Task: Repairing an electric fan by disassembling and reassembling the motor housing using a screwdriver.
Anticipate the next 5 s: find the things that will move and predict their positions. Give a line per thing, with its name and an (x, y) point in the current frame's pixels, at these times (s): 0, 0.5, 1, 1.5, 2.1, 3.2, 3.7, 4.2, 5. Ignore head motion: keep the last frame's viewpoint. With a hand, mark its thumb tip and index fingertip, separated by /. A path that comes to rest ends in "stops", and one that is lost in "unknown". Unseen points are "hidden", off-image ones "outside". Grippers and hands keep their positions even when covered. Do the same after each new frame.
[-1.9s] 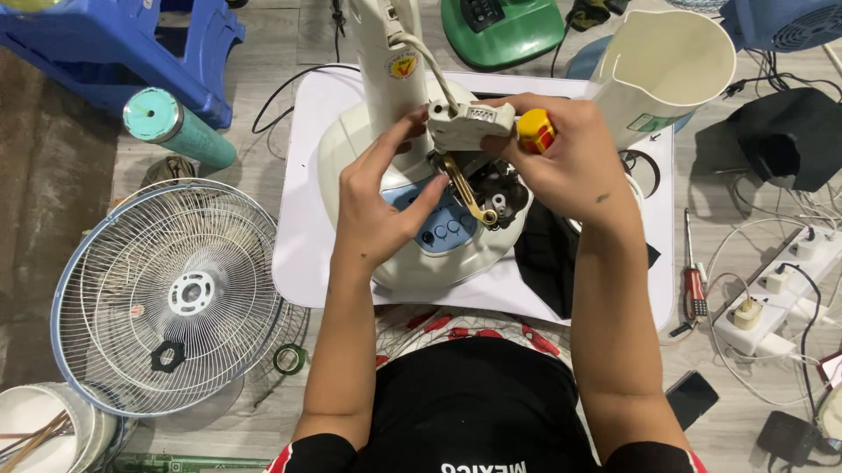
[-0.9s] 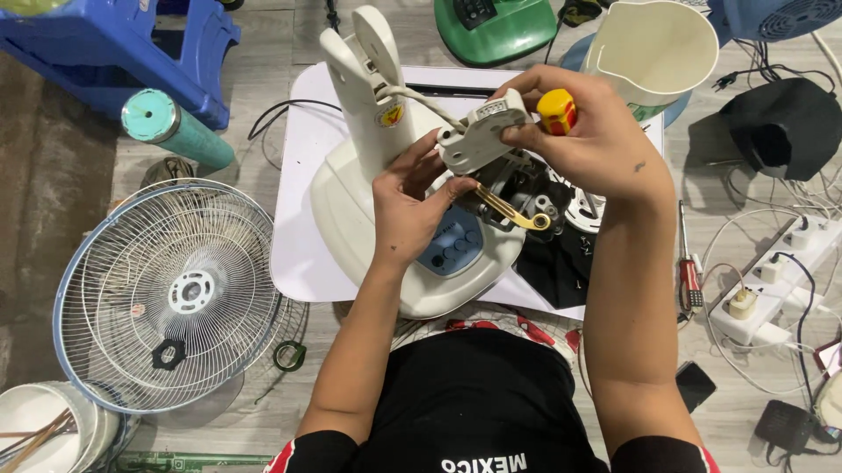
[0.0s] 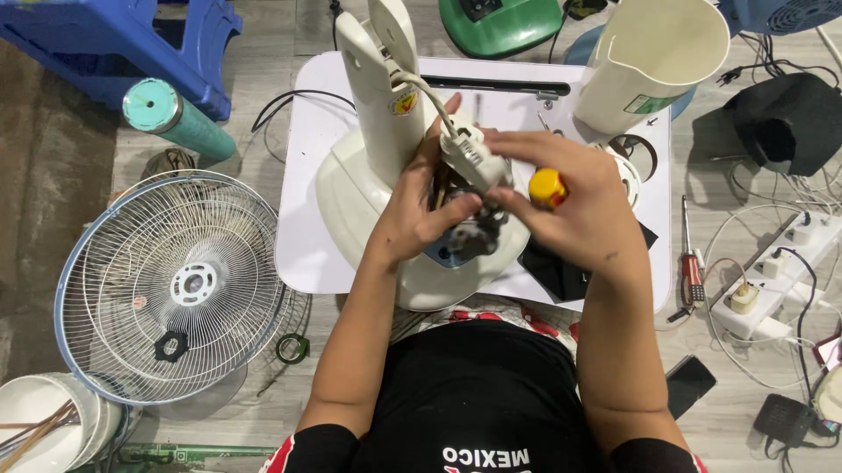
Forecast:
yellow and red screwdriver: (549, 189) (611, 213) (560, 238) (559, 251) (594, 321) (314, 340) (417, 294) (471, 332) (538, 284)
fan motor with white bracket: (471, 197) (456, 211) (438, 233) (430, 235) (462, 248) (449, 267) (432, 243) (422, 234) (396, 163)
white fan base with stand: (388, 184) (388, 184) (388, 184) (388, 184) (388, 184) (388, 184) (388, 184) (426, 168) (429, 167)
left hand: (480, 196)/(456, 100) (461, 241)/(511, 159) (423, 254)/(442, 187) (399, 218)/(396, 228) (406, 214)/(421, 213) (399, 243)/(412, 216) (384, 201)/(401, 200) (358, 204)/(340, 175) (376, 220)/(365, 164)
right hand: (486, 195)/(486, 146) (565, 203)/(565, 173) (518, 244)/(502, 224) (516, 257)/(499, 250) (546, 297)/(525, 287) (351, 322)/(315, 278) (319, 293)/(301, 267) (437, 315)/(429, 289) (511, 291)/(527, 229)

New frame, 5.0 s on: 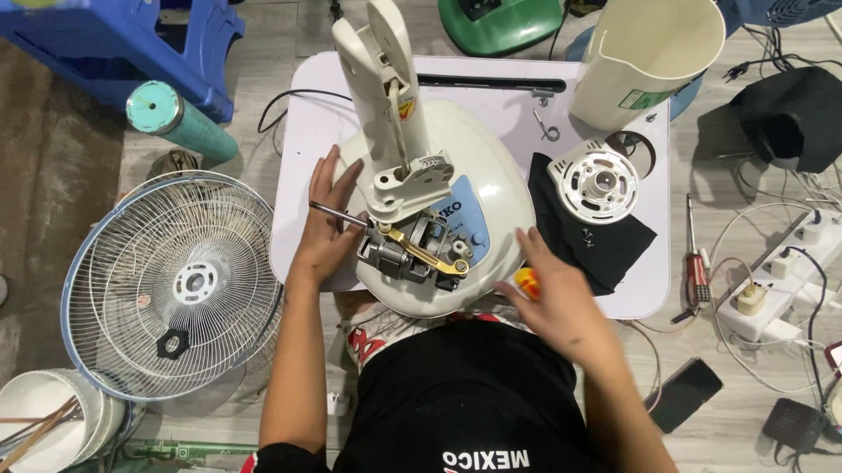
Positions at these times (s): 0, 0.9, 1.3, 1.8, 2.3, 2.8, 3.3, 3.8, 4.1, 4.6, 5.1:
yellow and red screwdriver: (529, 282) (455, 212) (491, 191) (615, 212) (594, 232) (509, 224) (499, 220) (498, 218) (496, 217) (489, 217) (487, 216)
fan motor with white bracket: (410, 236) (410, 236) (410, 236) (410, 236) (410, 236) (410, 236) (394, 161) stops
white fan base with stand: (414, 164) (385, 130) (375, 114) stops
left hand: (369, 219)/(358, 162) (336, 195)/(314, 157) (345, 200)/(316, 159) (359, 229)/(351, 231) (471, 259)/(475, 243) (350, 152)/(318, 111) (355, 119)/(330, 83) (358, 122)/(330, 86) stops
right hand: (502, 289)/(519, 227) (471, 238)/(461, 167) (465, 199)/(469, 158) (661, 166)/(632, 183) (648, 192)/(613, 220) (530, 257)/(529, 231) (521, 246)/(517, 226) (517, 249)/(517, 224) (515, 251)/(518, 221) (506, 263)/(512, 195) (521, 266)/(484, 227)

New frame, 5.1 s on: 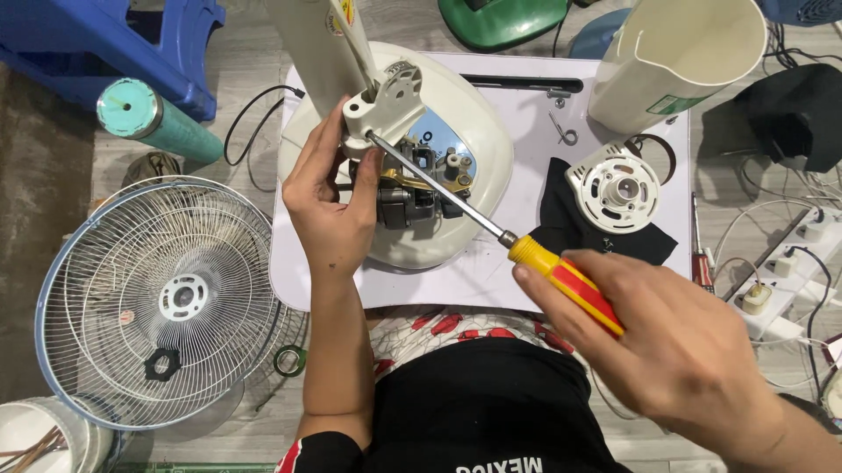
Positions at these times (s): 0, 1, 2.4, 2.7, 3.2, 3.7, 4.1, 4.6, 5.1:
yellow and red screwdriver: (529, 254) (509, 269) (542, 246) (532, 252) (535, 247) (535, 244) (526, 251) (531, 248) (530, 245)
left hand: (371, 149)/(341, 101) (440, 196)/(459, 176) (371, 144)/(340, 111) (369, 144)/(340, 112) (369, 145)/(337, 111) (368, 147)/(335, 110) (371, 148)/(333, 112) (375, 148)/(334, 111) (386, 145)/(331, 113)
right hand: (568, 309)/(529, 269) (540, 340)/(590, 313) (608, 315)/(654, 290) (572, 302)/(667, 319) (587, 308)/(706, 320) (612, 324)/(700, 308) (589, 329)/(689, 325) (588, 315)/(689, 313) (644, 314)/(691, 299)

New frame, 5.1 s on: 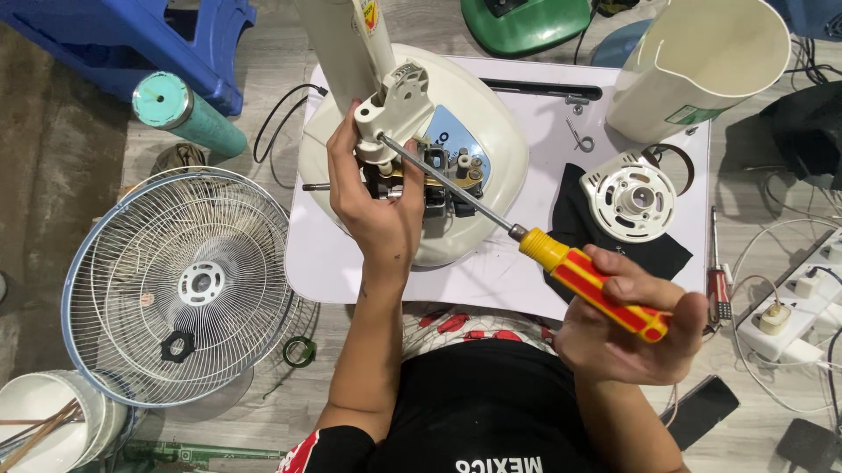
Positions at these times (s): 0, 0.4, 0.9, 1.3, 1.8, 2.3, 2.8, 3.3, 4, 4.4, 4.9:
yellow and red screwdriver: (539, 246) (536, 250) (536, 255) (532, 254) (522, 269) (525, 265) (554, 245) (548, 253) (545, 252) (531, 237) (539, 235)
fan motor with white bracket: (424, 173) (426, 173) (424, 175) (425, 172) (426, 171) (428, 168) (422, 161) (413, 142) (429, 145) (426, 168) (425, 172)
left hand: (404, 141)/(353, 108) (406, 141)/(353, 108) (405, 141)/(354, 109) (406, 142)/(352, 108) (405, 141)/(352, 109) (405, 141)/(351, 108) (387, 147)/(361, 114) (377, 159)/(359, 124) (398, 136)/(367, 98) (393, 146)/(364, 107) (394, 144)/(363, 107)
right hand: (651, 319)/(698, 305) (595, 325)/(665, 336) (596, 349)/(652, 359) (591, 353)/(671, 351) (567, 344)/(609, 336) (585, 339)/(642, 360) (610, 295)/(629, 217) (600, 283)/(554, 226) (558, 286)/(532, 223) (569, 274)/(524, 218) (564, 255)/(520, 224)

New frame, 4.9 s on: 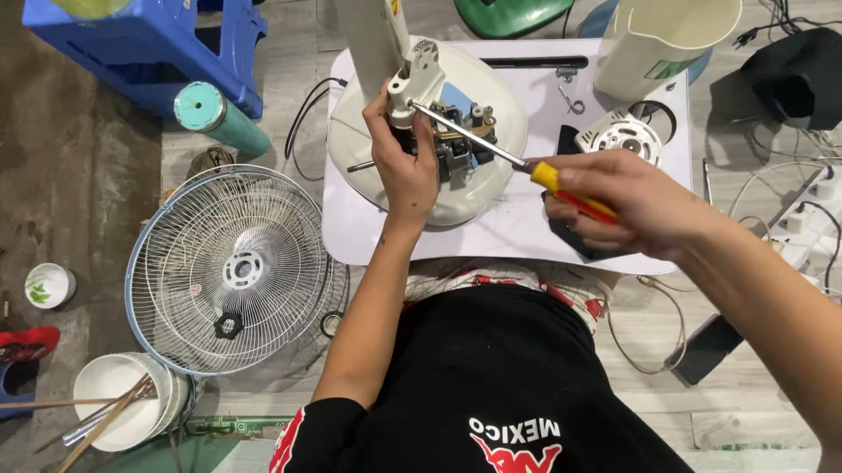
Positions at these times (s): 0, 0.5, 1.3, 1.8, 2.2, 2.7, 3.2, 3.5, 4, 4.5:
left hand: (417, 112)/(391, 85) (416, 116)/(392, 88) (416, 114)/(394, 86) (422, 116)/(395, 85) (411, 114)/(404, 105) stops
right hand: (560, 183)/(524, 167) (561, 172)/(541, 198) (564, 181)/(541, 141) (607, 171)/(606, 155) (574, 214)/(613, 180) (590, 226)/(612, 191) (568, 227)/(638, 191) (573, 207)/(635, 185) (608, 199)/(591, 158) (577, 219)/(583, 159)

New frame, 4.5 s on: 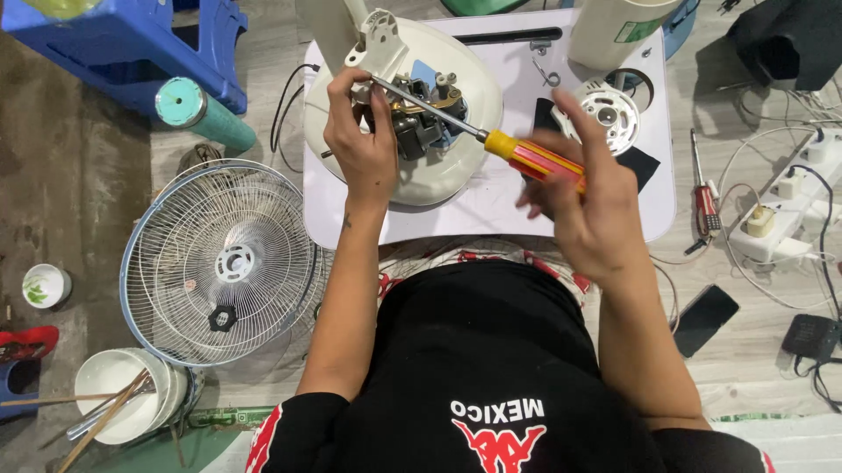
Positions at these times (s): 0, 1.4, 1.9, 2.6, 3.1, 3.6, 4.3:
yellow and red screwdriver: (499, 143) (503, 138) (510, 121) (501, 134) (494, 130) (483, 134) (500, 140)
right hand: (538, 178)/(539, 116) (521, 148)/(530, 148) (527, 136)/(536, 99) (520, 136)/(515, 114) (520, 135)/(508, 118) (500, 143)/(493, 132) (511, 171)/(545, 128)

